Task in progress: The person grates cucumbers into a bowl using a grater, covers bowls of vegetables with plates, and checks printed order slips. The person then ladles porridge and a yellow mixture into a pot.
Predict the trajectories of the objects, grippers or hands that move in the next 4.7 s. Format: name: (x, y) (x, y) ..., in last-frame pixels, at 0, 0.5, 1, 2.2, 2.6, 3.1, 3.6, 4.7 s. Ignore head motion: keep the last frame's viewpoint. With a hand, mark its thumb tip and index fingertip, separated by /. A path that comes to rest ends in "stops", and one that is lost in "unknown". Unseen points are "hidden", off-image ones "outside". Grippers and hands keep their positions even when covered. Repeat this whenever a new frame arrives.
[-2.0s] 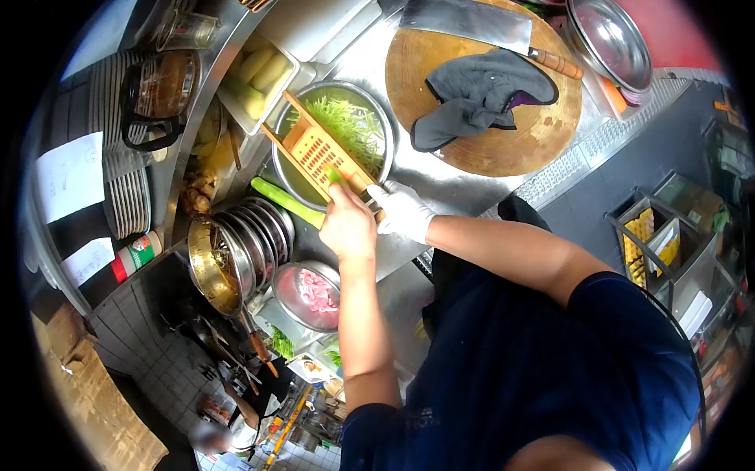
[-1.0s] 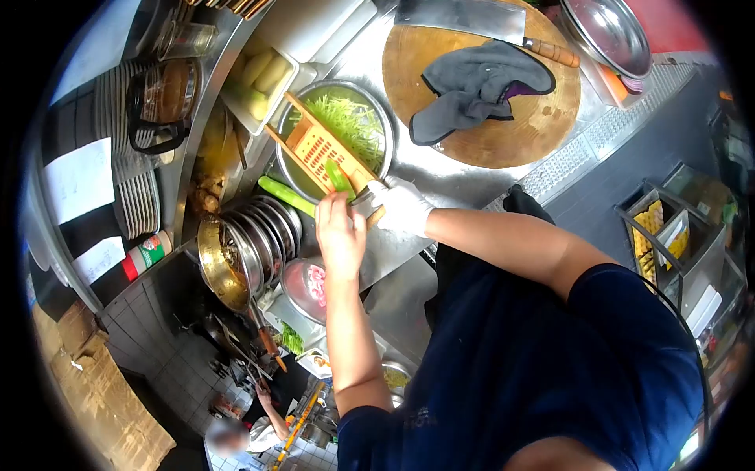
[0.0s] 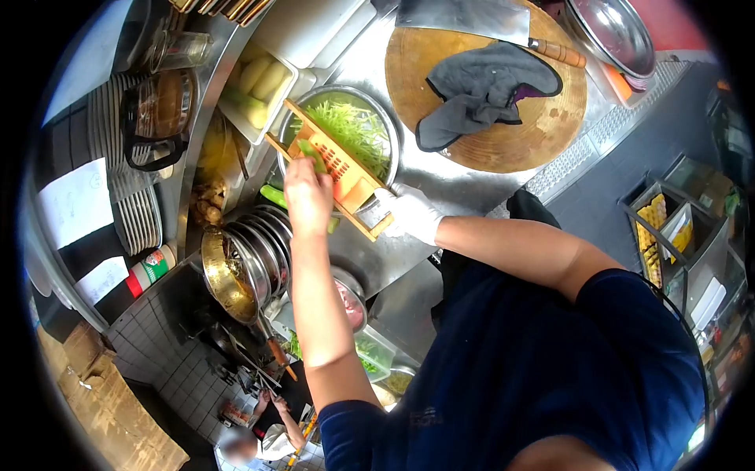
short peeled cucumber piece: (311, 154) (327, 172) (320, 166) (349, 193) (298, 145) (317, 171) (343, 195) (295, 137)
left hand: (317, 174)/(313, 161) (333, 189)/(329, 176) (326, 182)/(323, 172) (358, 211)/(354, 200) (298, 160)/(302, 150) (314, 176)/(312, 165) (342, 206)/(339, 198) (293, 147)/(292, 134)

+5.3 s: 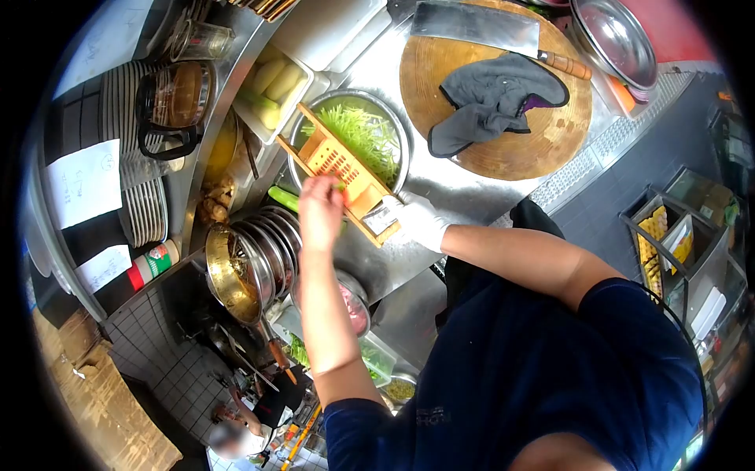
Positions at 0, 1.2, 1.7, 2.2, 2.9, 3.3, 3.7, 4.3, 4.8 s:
orange grater with wooden frame: (342, 173) (339, 171) (340, 179) (338, 190) (336, 176) stops
short peeled cucumber piece: (337, 185) hidden (340, 259) (463, 359) hidden hidden hidden hidden hidden
slender peeled cucumber: (258, 105) (258, 105) hidden hidden hidden hidden hidden (261, 176) (298, 166)
left hand: (334, 191)/(336, 179) (352, 201)/(353, 186) (344, 253)/(339, 251) (455, 361)/(455, 361) (268, 113)/(259, 119) (242, 99)/(246, 102) (256, 92)/(256, 96) (289, 210)/(264, 195) (325, 195)/(312, 183)

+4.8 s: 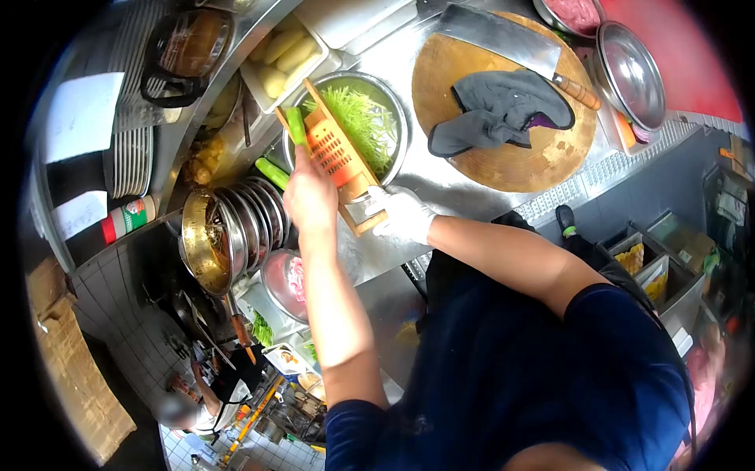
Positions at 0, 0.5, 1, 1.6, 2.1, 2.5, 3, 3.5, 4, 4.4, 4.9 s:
slender peeled cucumber: (300, 137) (349, 185) (334, 142) (356, 180) (316, 126) (346, 209) (310, 133) (318, 144) (331, 180) (311, 140) (311, 137)
left hand: (319, 173)/(308, 158) (346, 221)/(335, 197) (337, 187)/(328, 172) (343, 211)/(335, 187) (322, 163)/(314, 152) (354, 241)/(339, 222) (325, 170)/(314, 159) (326, 181)/(316, 168) (334, 206)/(322, 191) (317, 162)/(309, 155) (319, 163)/(309, 151)

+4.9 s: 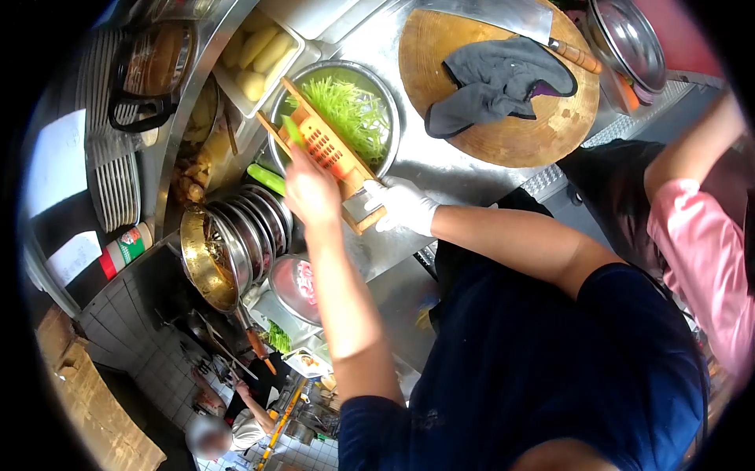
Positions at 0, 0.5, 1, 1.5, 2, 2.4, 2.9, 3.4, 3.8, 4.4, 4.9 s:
slender peeled cucumber: (295, 135) (334, 188) (325, 179) (320, 171) (338, 197) (292, 145) (281, 132) (335, 193) (303, 154) (350, 184) (344, 176)
left hand: (310, 161)/(298, 150) (351, 213)/(335, 199) (345, 205)/(328, 191) (339, 195)/(323, 179) (346, 223)/(333, 203) (306, 170)/(299, 154) (293, 151)/(287, 142) (343, 216)/(332, 198) (307, 163)/(300, 150) (358, 198)/(348, 191) (349, 192)/(342, 179)

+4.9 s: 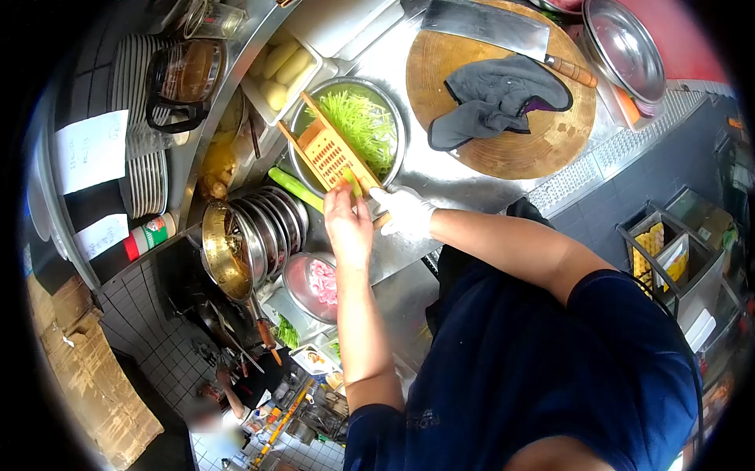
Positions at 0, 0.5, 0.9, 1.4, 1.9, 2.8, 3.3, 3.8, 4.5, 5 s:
orange grater with wooden frame: (333, 161) (332, 160) (334, 161) (334, 161) (332, 160) (335, 171) (336, 189) (332, 179) (332, 167) (332, 161)
slender peeled cucumber: (353, 183) (344, 176) (311, 134) (310, 176) (347, 183) (334, 271) (460, 354) hidden hidden hidden
long thick peeled cucumber: (300, 191) (300, 191) (300, 191) (300, 191) (300, 191) (300, 191) (300, 191) (300, 191) (312, 281) (355, 235)
left hand: (357, 197)/(351, 185) (347, 185)/(345, 174) (317, 150)/(314, 142) (321, 179)/(311, 177) (353, 184)/(341, 187) (343, 276)/(331, 266) (461, 354)/(463, 357) (351, 260)/(337, 259) (381, 296)/(349, 282) (370, 275)/(346, 251)

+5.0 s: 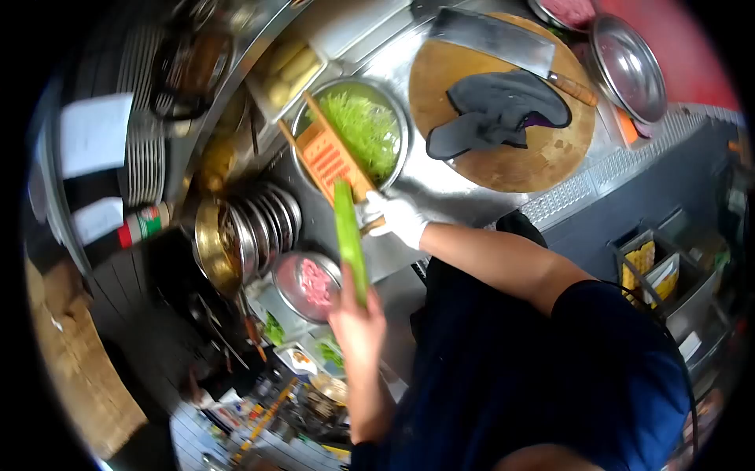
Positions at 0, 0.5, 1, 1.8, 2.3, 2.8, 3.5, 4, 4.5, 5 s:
long thick peeled cucumber: (350, 239) (322, 163) (357, 235) (352, 217) (305, 146) (352, 222) (310, 160) (340, 198) (354, 214) (348, 195)
left hand: (361, 278)/(339, 254) (342, 224)/(323, 202) (363, 281)/(345, 257) (355, 245)/(336, 220) (328, 199)/(314, 178) (353, 246)/(336, 222) (328, 194)/(318, 178) (346, 217)/(331, 198) (355, 226)/(338, 205) (353, 211)/(335, 194)

